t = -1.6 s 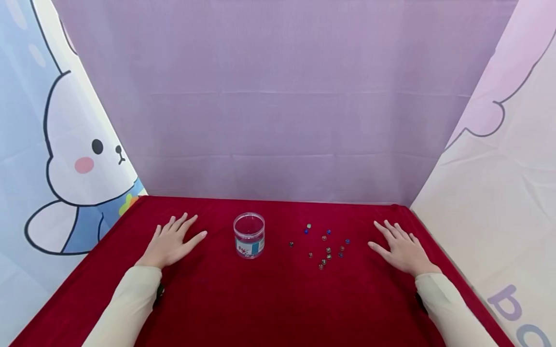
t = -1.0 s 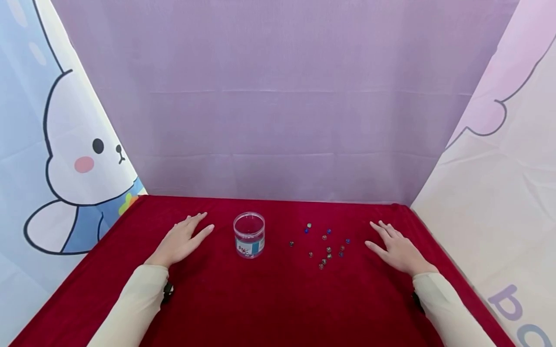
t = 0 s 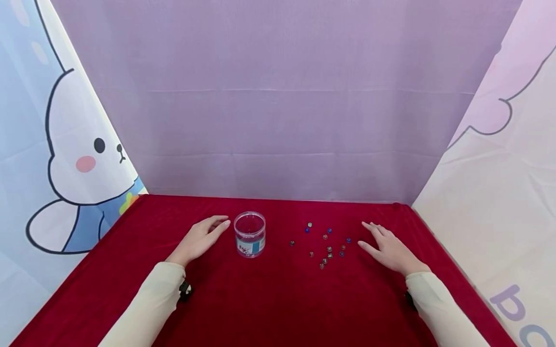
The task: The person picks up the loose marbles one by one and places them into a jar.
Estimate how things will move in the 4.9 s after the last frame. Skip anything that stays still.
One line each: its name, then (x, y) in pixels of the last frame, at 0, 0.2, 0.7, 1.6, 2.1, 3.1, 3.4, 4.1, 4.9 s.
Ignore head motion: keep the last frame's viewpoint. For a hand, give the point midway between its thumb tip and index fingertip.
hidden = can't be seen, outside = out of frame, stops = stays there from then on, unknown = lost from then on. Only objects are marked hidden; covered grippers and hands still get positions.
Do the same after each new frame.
left hand: (226, 221) (229, 222) (234, 221) stops
right hand: (361, 235) (360, 235) (355, 236) (350, 237) (349, 238) stops

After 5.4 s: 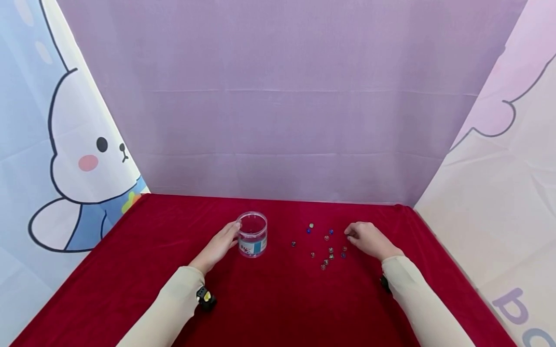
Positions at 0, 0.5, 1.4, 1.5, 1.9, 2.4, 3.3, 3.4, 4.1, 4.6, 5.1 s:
blue glass marble: (348, 236) (345, 233) (333, 227) (331, 226) (324, 223) (313, 221) (293, 218) (289, 218) (274, 217) (264, 216) (260, 217)
right hand: (346, 238) (344, 236) (331, 231) (329, 230) (322, 227) (310, 225) (290, 223) (286, 223) (270, 222) (260, 220) (255, 221)

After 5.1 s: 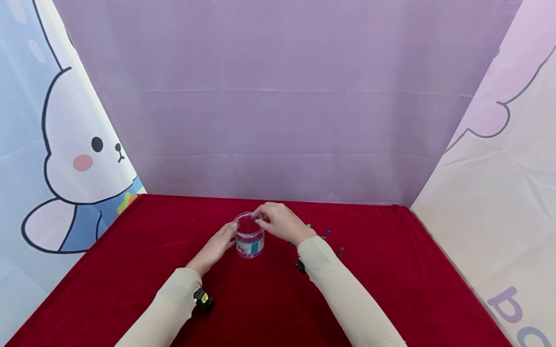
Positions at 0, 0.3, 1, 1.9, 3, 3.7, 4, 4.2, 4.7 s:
right hand: (252, 222) (252, 223) (251, 224) (255, 223) (274, 226) (293, 230) (301, 232) (303, 234) (308, 242)

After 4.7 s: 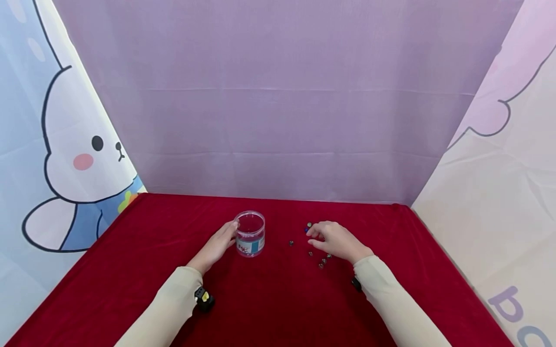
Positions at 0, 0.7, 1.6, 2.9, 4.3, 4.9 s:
amber glass marble: (311, 254) hidden (311, 253) (306, 244) (293, 226) (282, 222)
right hand: (308, 241) (309, 253) (308, 257) (305, 248) (291, 230) (280, 227)

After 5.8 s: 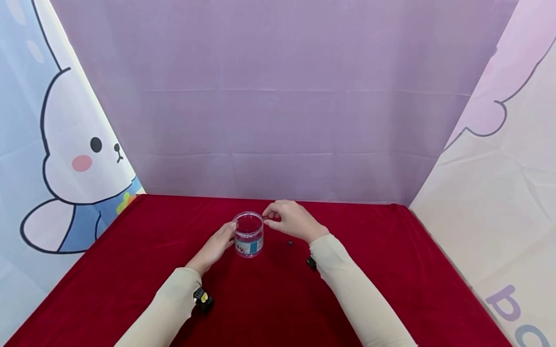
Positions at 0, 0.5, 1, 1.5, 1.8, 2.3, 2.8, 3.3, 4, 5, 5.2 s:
amber glass marble: (265, 218) (260, 217) (256, 216) (253, 217) (251, 219) hidden hidden hidden hidden hidden hidden
right hand: (263, 222) (257, 221) (253, 220) (249, 221) (248, 223) (249, 223) (252, 224) (257, 224) (264, 225) (281, 235) (283, 237)

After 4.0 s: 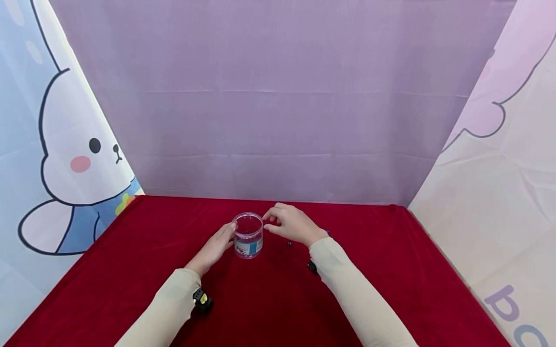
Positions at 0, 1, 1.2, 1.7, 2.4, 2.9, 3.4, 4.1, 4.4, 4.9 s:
dark green glass marble: (289, 244) (289, 244) (289, 244) (289, 244) (289, 244) (290, 243) (290, 243) (288, 238) (287, 235) (284, 229)
right hand: (263, 226) (280, 236) (282, 238) (284, 242) (287, 245) (287, 246) (287, 246) (286, 241) (285, 238) (282, 233)

